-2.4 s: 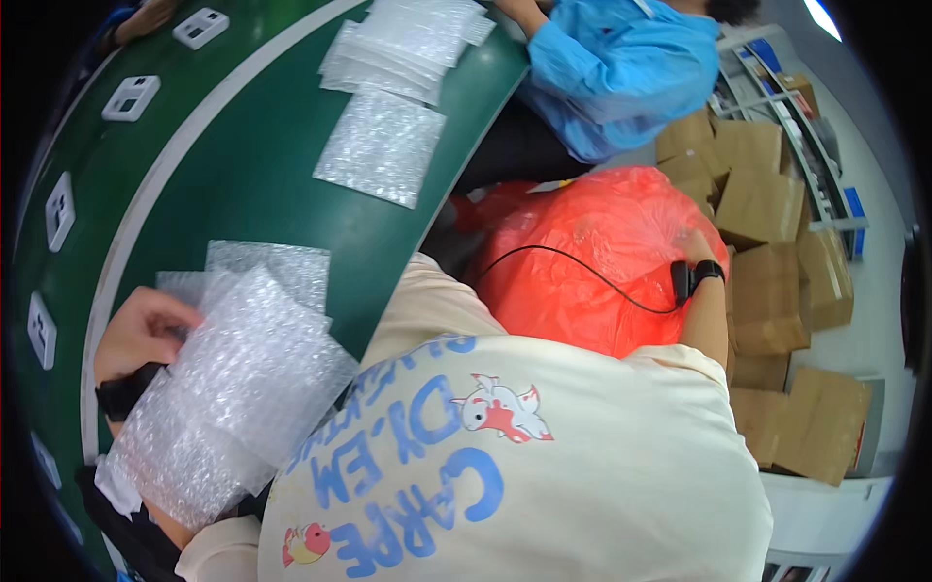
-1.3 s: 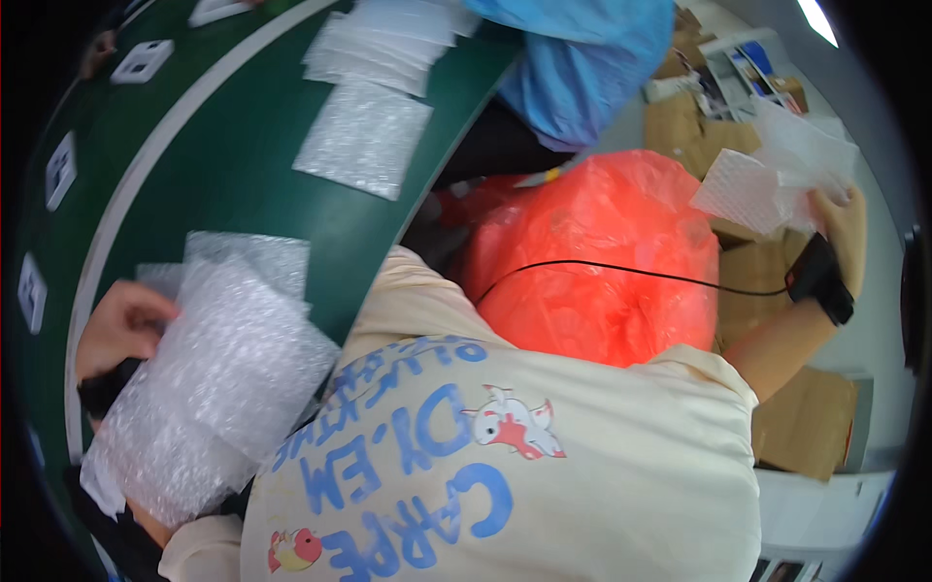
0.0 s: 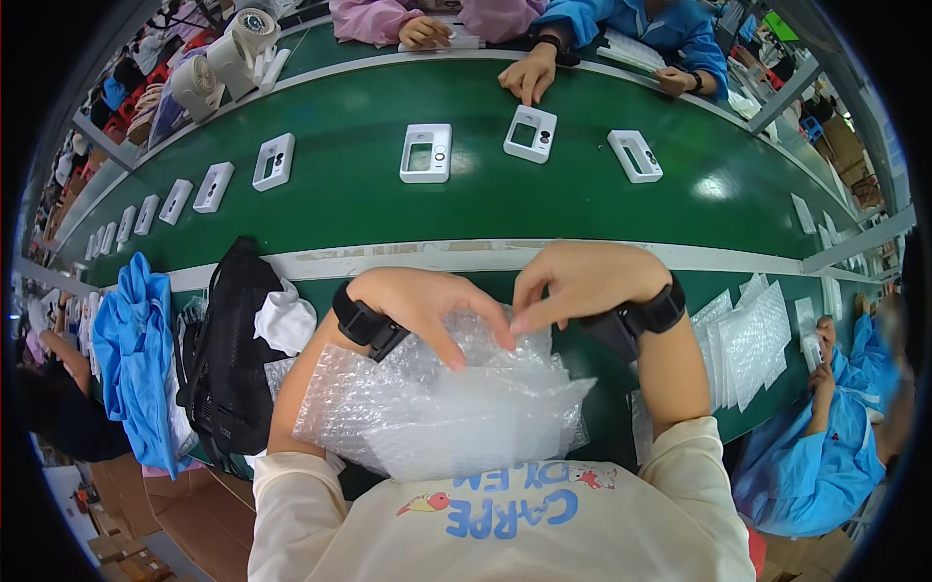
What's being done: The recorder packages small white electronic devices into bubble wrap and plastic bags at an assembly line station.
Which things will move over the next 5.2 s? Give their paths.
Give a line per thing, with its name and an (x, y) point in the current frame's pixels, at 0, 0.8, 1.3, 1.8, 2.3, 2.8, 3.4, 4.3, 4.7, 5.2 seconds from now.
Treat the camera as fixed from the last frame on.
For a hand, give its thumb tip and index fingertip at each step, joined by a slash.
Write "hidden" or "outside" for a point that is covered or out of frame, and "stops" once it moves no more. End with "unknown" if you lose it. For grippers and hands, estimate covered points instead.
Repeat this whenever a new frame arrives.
white device housing: (425, 153) (425, 153) (503, 160) (526, 201) (526, 148) (565, 144) (589, 155) (574, 208) (593, 213) (555, 161)
bubble wrap bag: hidden hidden hidden hidden (488, 436) (480, 270) (491, 201) (501, 196) (501, 189) (503, 203)
left hand: (456, 372)/(506, 343) (491, 410)/(531, 394) (490, 404)/(530, 390) (486, 511)/(565, 478) (496, 455)/(510, 440) (483, 192)/(491, 184) (455, 160)/(461, 153) (465, 146)/(477, 148) (518, 187)/(501, 183) (516, 207)/(497, 208)
right hand: (520, 323)/(528, 317) (478, 227)/(485, 234) (489, 206)/(503, 181) (556, 190)/(564, 188) (521, 161)/(514, 161) (539, 159)/(505, 137) (565, 171)/(536, 157) (578, 172)/(539, 181) (576, 183)/(537, 185) (569, 165)/(536, 181)

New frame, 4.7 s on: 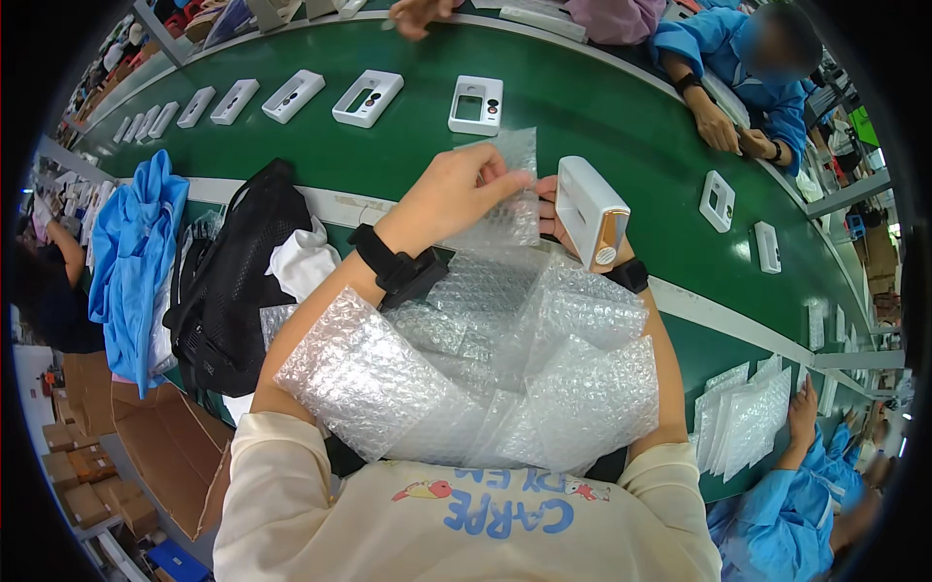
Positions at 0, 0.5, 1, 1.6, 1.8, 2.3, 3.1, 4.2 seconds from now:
white device housing: (590, 212) (551, 161) (538, 175) (516, 191) (509, 201) (543, 182) (651, 175) (712, 213)
white device housing: (367, 97) (367, 97) (367, 97) (367, 97) (367, 97) (367, 97) (444, 139) (539, 167)
bubble wrap bag: (498, 189) (500, 203) (475, 220) (472, 200) (486, 191) (539, 176) (649, 171) (734, 222)
left hand: (515, 187)/(499, 183) (513, 207)/(494, 209) (487, 192)/(479, 197) (504, 190)/(493, 190) (512, 207)/(502, 199) (512, 202)/(513, 172) (434, 180)/(432, 157) (509, 238)/(521, 222)
right hand: (573, 183)/(534, 185) (566, 165)/(533, 181) (576, 174)/(553, 183) (538, 194)/(525, 200) (518, 212)/(511, 222) (577, 183)/(562, 182) (645, 184)/(643, 195) (541, 196)/(546, 171)

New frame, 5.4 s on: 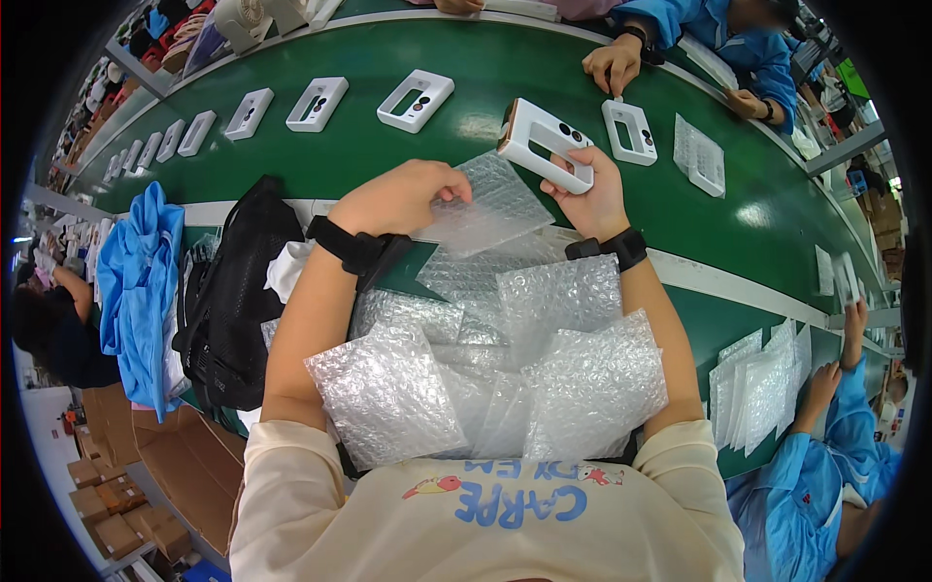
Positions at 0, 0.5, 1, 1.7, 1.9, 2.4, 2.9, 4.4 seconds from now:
white device housing: (546, 145) (556, 141) (530, 169) (515, 175) (509, 176) (562, 121) (611, 131) (721, 177)
white device housing: (316, 103) (316, 103) (316, 103) (316, 103) (316, 103) (316, 103) (316, 103) (521, 128)
bubble wrap bag: (485, 204) (473, 166) (467, 179) (486, 179) (479, 171) (555, 117) (606, 131) (723, 176)
bubble wrap bag: (473, 274) (473, 274) (473, 274) (473, 274) (473, 274) (473, 274) (473, 274) (487, 257)
left hand: (437, 211)/(459, 201) (454, 199)/(455, 190) (471, 186)/(475, 191) (492, 166)/(491, 161) (501, 176)/(500, 171) (443, 139)/(440, 93) (375, 151)/(370, 125) (514, 210)/(508, 195)
right hand: (576, 148)/(565, 145) (581, 148)/(572, 139) (550, 166)/(542, 138) (526, 169)/(511, 156) (528, 169)/(515, 148) (573, 140)/(578, 129) (617, 141)/(642, 146) (529, 168)/(512, 152)

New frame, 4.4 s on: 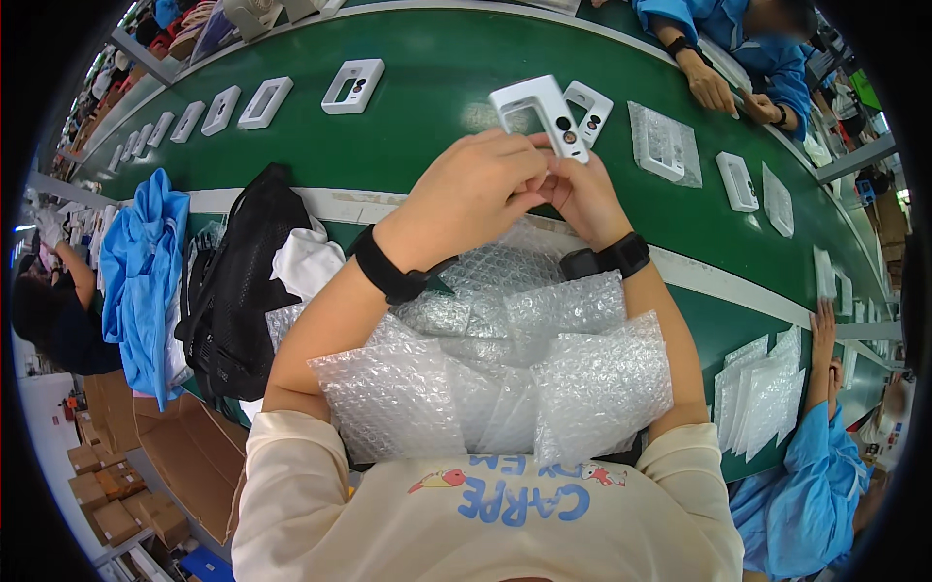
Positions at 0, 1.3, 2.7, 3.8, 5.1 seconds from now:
white device housing: (539, 119) (564, 122) (491, 158) (708, 164) (708, 164)
white device housing: (265, 102) (265, 102) (265, 102) (265, 102) (502, 141)
bubble wrap bag: (502, 250) (494, 177) (486, 148) (701, 155) (701, 155)
left hand: (530, 203)/(524, 187) (456, 158)/(469, 139) (527, 178)/(524, 169) (513, 170)/(514, 164) (494, 169)/(489, 147)
right hand: (545, 161)/(527, 144) (574, 141)/(554, 122) (530, 157)/(509, 171) (634, 143)/(625, 142) (519, 174)/(500, 163)

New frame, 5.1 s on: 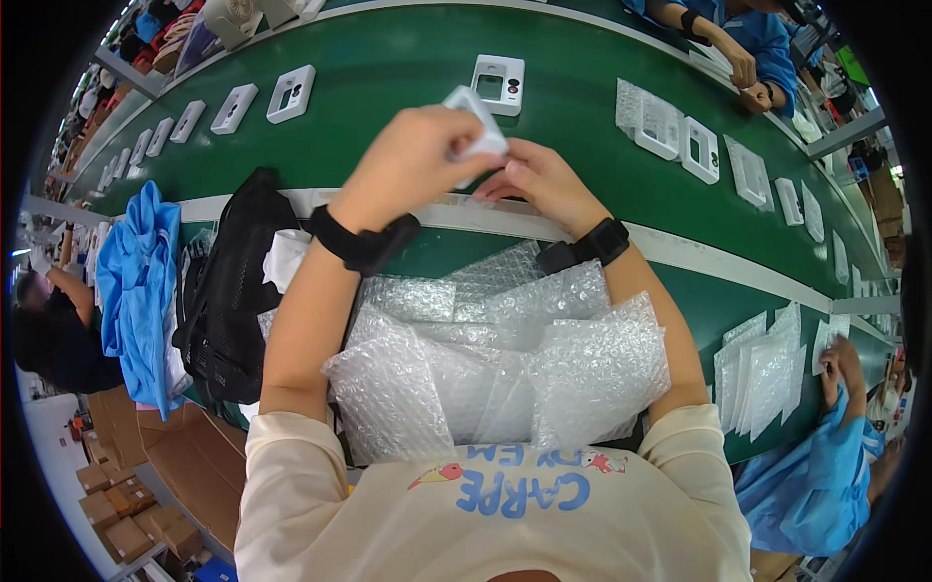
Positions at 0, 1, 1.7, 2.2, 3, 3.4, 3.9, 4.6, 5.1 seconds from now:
white device housing: (473, 128) (524, 113) (540, 117) (524, 139) (488, 135) (494, 157) (482, 127) (564, 98) (648, 126)
bubble wrap bag: (546, 303) (555, 269) (471, 204) (467, 160) (453, 123) (475, 142) (455, 122) (553, 93) (639, 121)
left hand: (475, 159)/(469, 138) (517, 249)/(526, 228) (493, 230)/(497, 210) (457, 143)/(449, 140) (490, 144)/(474, 139) (491, 151)/(469, 151) (497, 159)/(468, 161) (389, 90)/(386, 85) (341, 105)/(340, 105)
right hand: (501, 162)/(482, 153) (557, 126)/(535, 122) (582, 120)/(548, 107) (555, 133)/(539, 115) (501, 158)/(496, 146) (506, 154)/(490, 141) (505, 157)/(493, 134) (575, 126)/(581, 118) (544, 133)/(540, 129)

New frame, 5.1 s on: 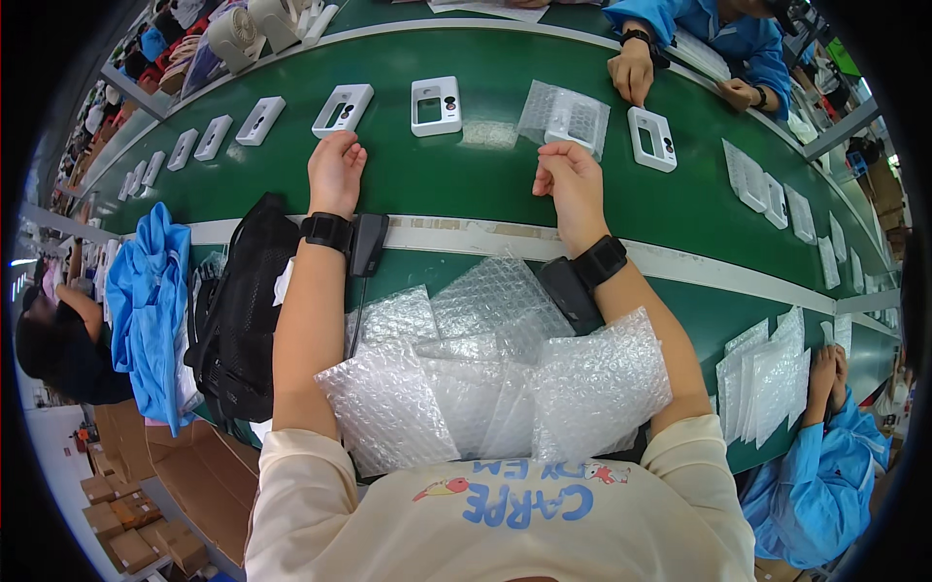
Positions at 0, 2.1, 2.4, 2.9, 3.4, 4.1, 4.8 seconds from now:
white device housing: (342, 111) (463, 143) (499, 143) (512, 142) (508, 143) (531, 130) (531, 145)
bubble wrap bag: (601, 384) (601, 384) (601, 384) (601, 384) (621, 363) (421, 90) (449, 191)
left hand: (346, 134)/(345, 133) (443, 160)/(433, 154) (498, 182)/(487, 174) (537, 315)/(532, 286) (574, 347)/(578, 318) (417, 125)/(393, 133) (443, 167)/(438, 182)
right hand: (543, 158)/(539, 154) (501, 180)/(486, 184) (511, 165)/(494, 163) (530, 159)/(513, 150) (527, 158)/(511, 150) (536, 153)/(520, 142) (515, 159)/(504, 167)

